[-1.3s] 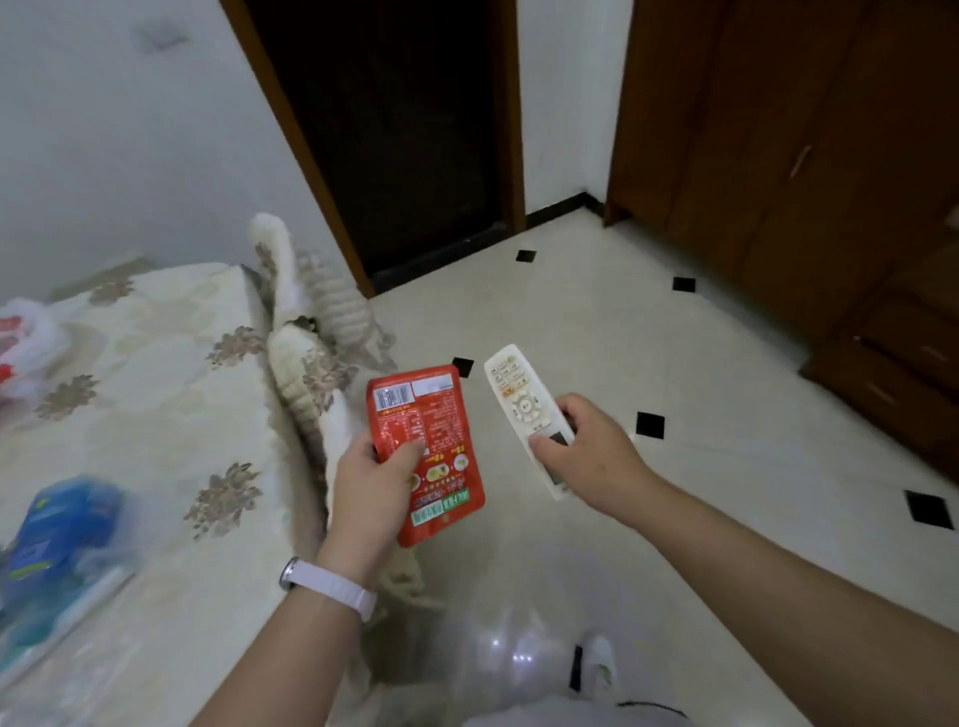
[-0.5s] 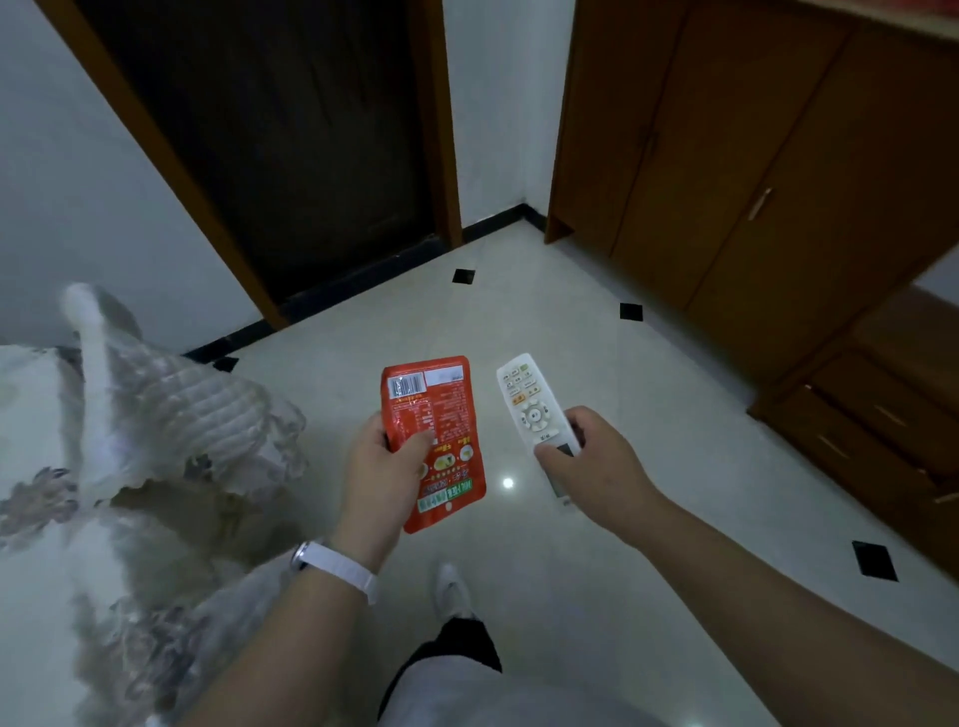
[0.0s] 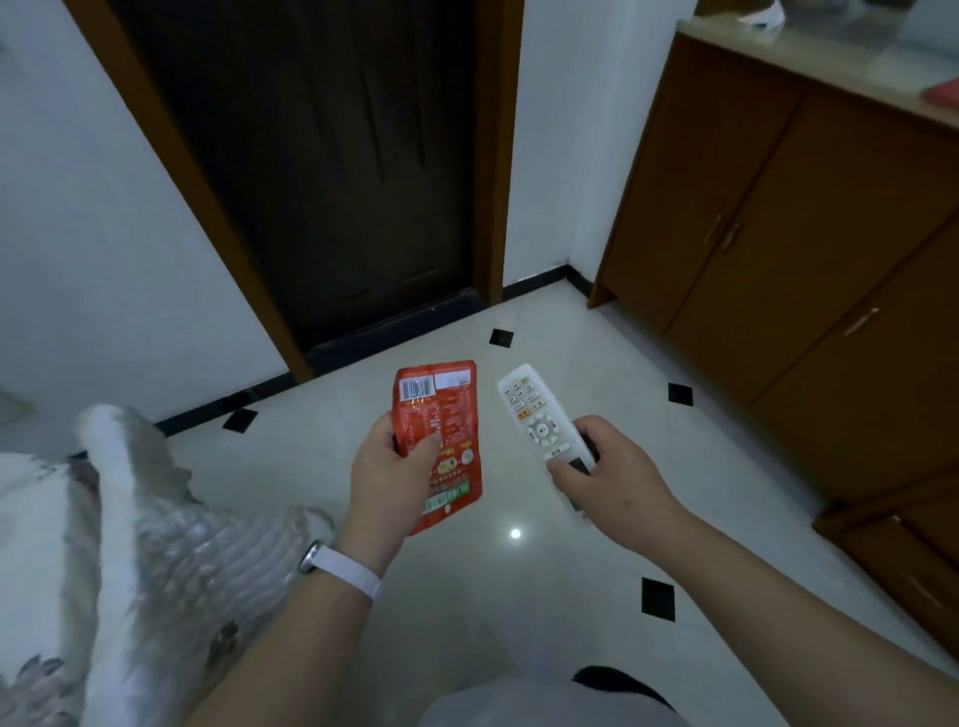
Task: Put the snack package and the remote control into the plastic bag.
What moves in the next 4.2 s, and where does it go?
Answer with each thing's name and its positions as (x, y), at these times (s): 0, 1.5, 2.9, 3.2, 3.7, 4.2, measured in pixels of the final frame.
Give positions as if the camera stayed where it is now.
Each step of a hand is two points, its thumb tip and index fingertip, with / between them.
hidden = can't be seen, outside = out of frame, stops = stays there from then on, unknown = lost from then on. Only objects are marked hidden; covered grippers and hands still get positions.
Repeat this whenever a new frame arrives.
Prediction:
red snack package: (439, 442) (132, 231) outside outside outside outside
white remote control: (548, 432) (198, 198) outside outside outside outside
left hand: (437, 425)/(431, 411) (119, 218)/(106, 210) outside outside outside outside
right hand: (552, 457)/(559, 445) (187, 192)/(188, 183) outside outside outside outside

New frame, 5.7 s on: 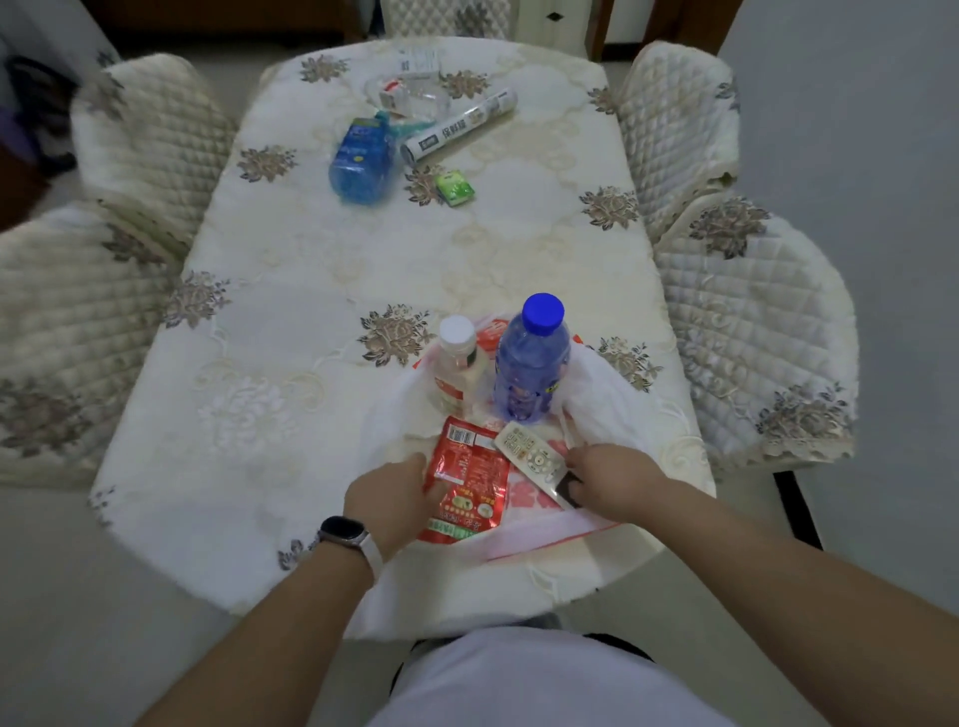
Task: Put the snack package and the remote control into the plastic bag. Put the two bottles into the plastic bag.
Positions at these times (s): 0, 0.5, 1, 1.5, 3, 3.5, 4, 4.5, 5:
left hand: (451, 473)/(427, 468) (383, 498)/(380, 516) (330, 586)/(316, 547) outside outside outside outside outside outside
right hand: (566, 477)/(574, 471) (546, 494)/(546, 484) (413, 553)/(419, 520) outside outside outside outside outside outside

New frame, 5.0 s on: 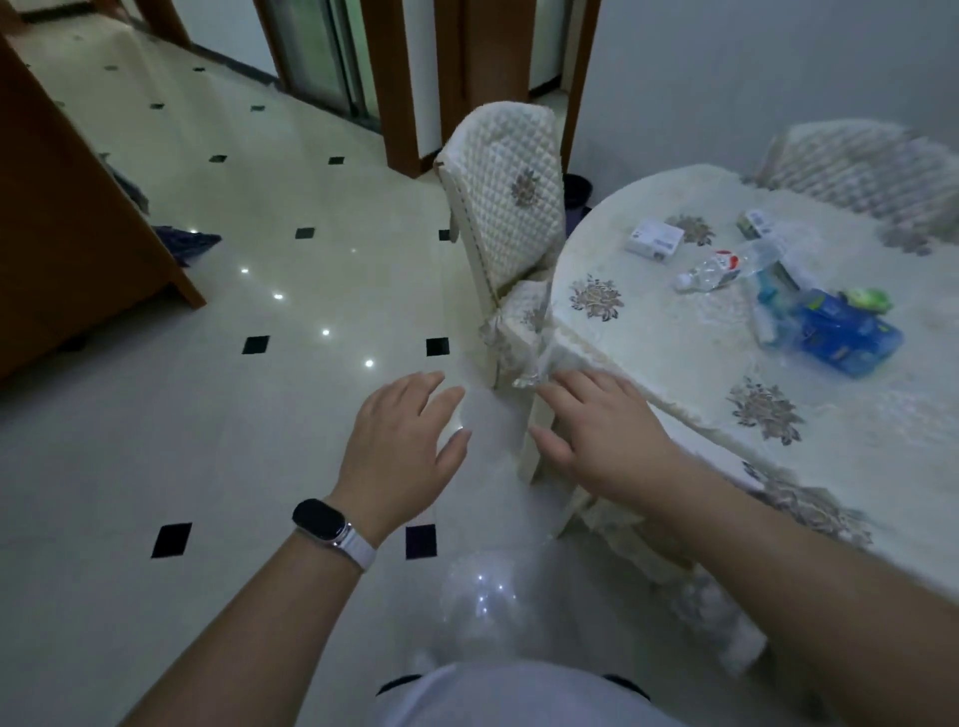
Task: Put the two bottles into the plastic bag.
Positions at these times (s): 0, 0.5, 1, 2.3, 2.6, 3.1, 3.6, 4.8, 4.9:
clear water bottle with red and white label: (725, 267) (725, 267) (725, 267) (725, 267) (729, 269) (720, 275) (691, 279) (734, 316) (753, 357)
blue bottle with light blue cap: (839, 330) (839, 330) (839, 330) (839, 330) (817, 321) (811, 342) (781, 348) (750, 444) (748, 507)
left hand: (457, 429)/(449, 395) (499, 314)/(502, 294) (602, 236)/(608, 222) (732, 254)/(736, 244) (747, 266)/(746, 241) (736, 277)/(736, 249) (700, 274)/(702, 267) (725, 311)/(765, 295) (742, 352)/(785, 337)
right hand: (539, 429)/(549, 397) (580, 338)/(601, 330) (670, 268)/(690, 267) (818, 293)/(854, 297) (820, 301)/(861, 298) (805, 338)/(854, 333) (763, 335)/(821, 339) (714, 379)/(778, 430) (711, 436)/(773, 496)

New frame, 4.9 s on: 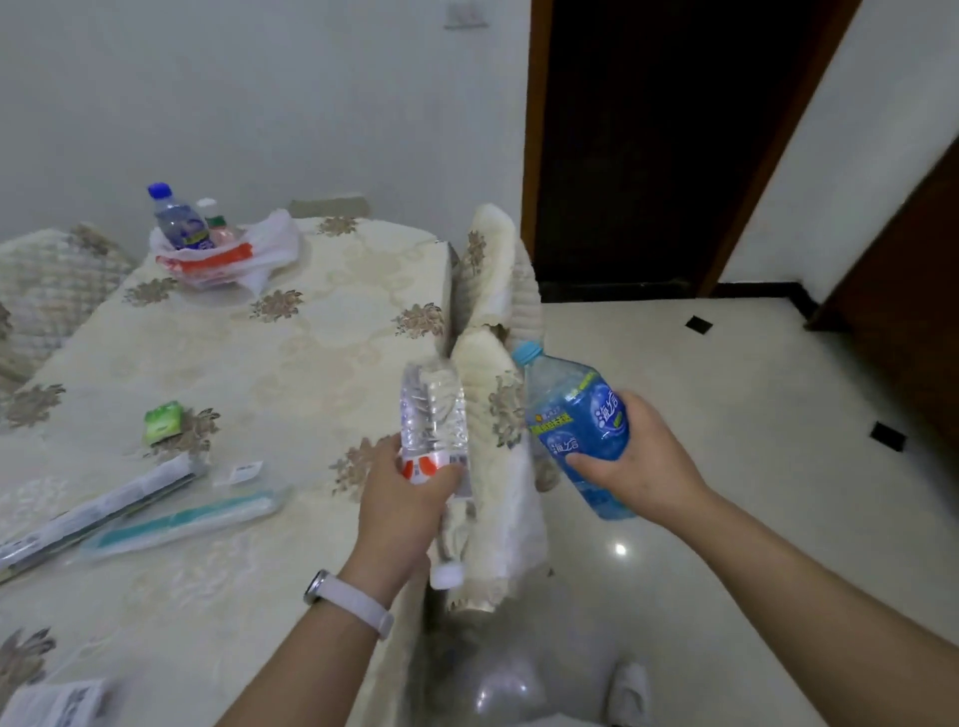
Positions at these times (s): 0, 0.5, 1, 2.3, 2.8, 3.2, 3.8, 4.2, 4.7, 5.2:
clear water bottle with red and white label: (436, 462) (695, 373) (675, 304) (575, 138) (520, 138) (447, 116) (351, 161) (293, 164) (243, 211) (222, 256)
blue bottle with light blue cap: (580, 427) (826, 365) (785, 299) (629, 116) (565, 110) (489, 84) (375, 107) (305, 109) (252, 141) (204, 163)
left hand: (457, 467)/(430, 433) (739, 369)/(710, 338) (703, 292)/(683, 271) (596, 112)/(580, 107) (536, 111)/(522, 108) (459, 91)/(446, 84) (362, 114)/(345, 121) (304, 112)/(286, 114) (245, 154)/(228, 154) (214, 194)/(196, 200)
right hand: (568, 462)/(592, 406) (825, 378)/(854, 340) (774, 304)/(806, 277) (631, 111)/(634, 103) (565, 109)/(568, 95) (489, 85)/(490, 72) (380, 105)/(371, 98) (316, 108)/(302, 98) (265, 140)/(248, 129) (220, 160)/(193, 151)

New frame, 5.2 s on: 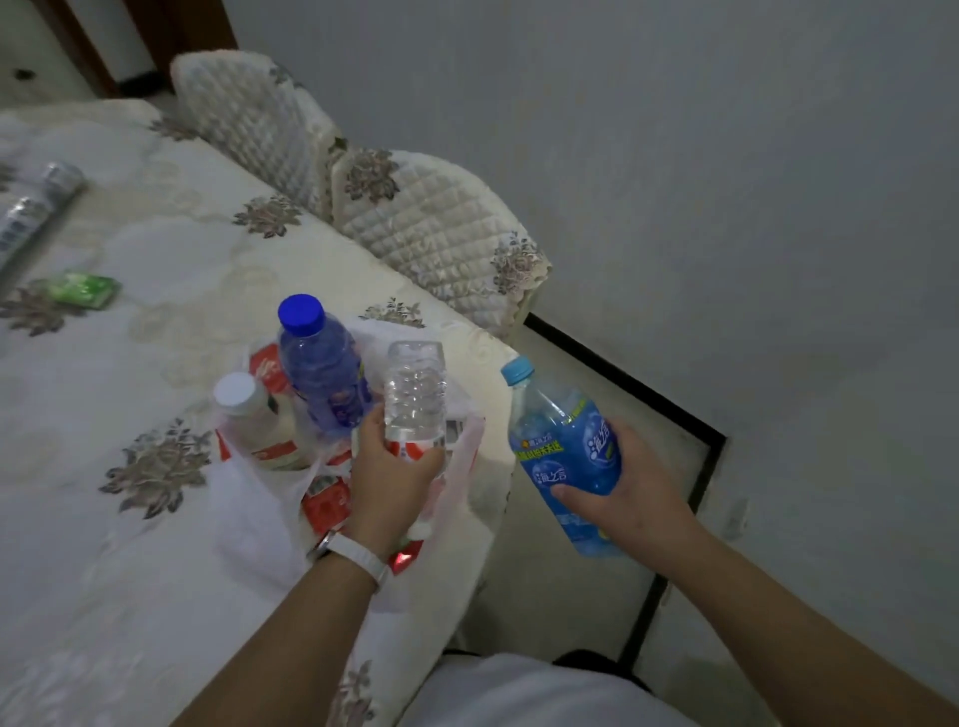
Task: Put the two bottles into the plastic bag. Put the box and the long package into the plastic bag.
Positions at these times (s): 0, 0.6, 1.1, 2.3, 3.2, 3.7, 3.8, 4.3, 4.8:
clear water bottle with red and white label: (415, 435) (363, 476) (317, 509) (331, 444) (331, 444) (331, 444) (331, 444) hidden hidden
blue bottle with light blue cap: (566, 456) (451, 399) (375, 402) (355, 523) (364, 522) (364, 522) (364, 522) hidden hidden
left hand: (445, 445)/(401, 399) (384, 498)/(351, 450) (319, 546)/(279, 523) (303, 599)/(294, 585) outside outside unknown
right hand: (553, 494)/(578, 434) (462, 441)/(449, 373) (397, 446)/(376, 373) (376, 575)/(340, 491) (417, 697)/(371, 653) outside outside unknown

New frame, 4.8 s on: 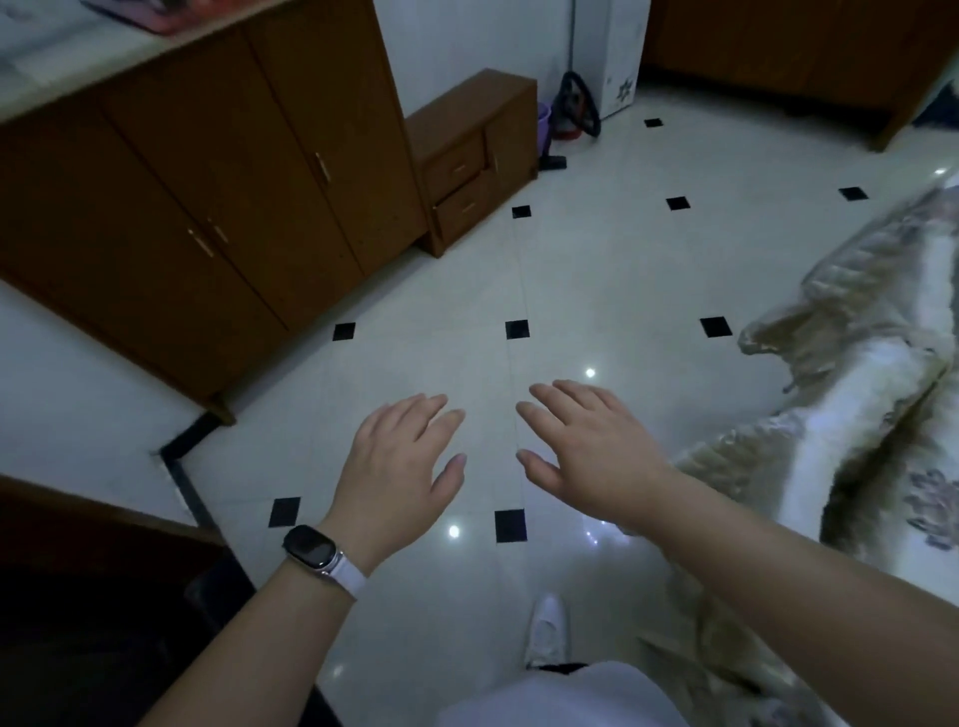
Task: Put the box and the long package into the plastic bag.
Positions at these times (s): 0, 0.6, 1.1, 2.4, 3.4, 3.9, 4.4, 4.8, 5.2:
left hand: (453, 457)/(449, 420) (449, 255)/(453, 239) (482, 133)/(491, 124) (820, 21)/(837, 18) outside outside outside outside outside
right hand: (530, 451)/(537, 412) (507, 261)/(520, 245) (535, 137)/(557, 131) (856, 39)/(880, 49) outside outside outside outside outside

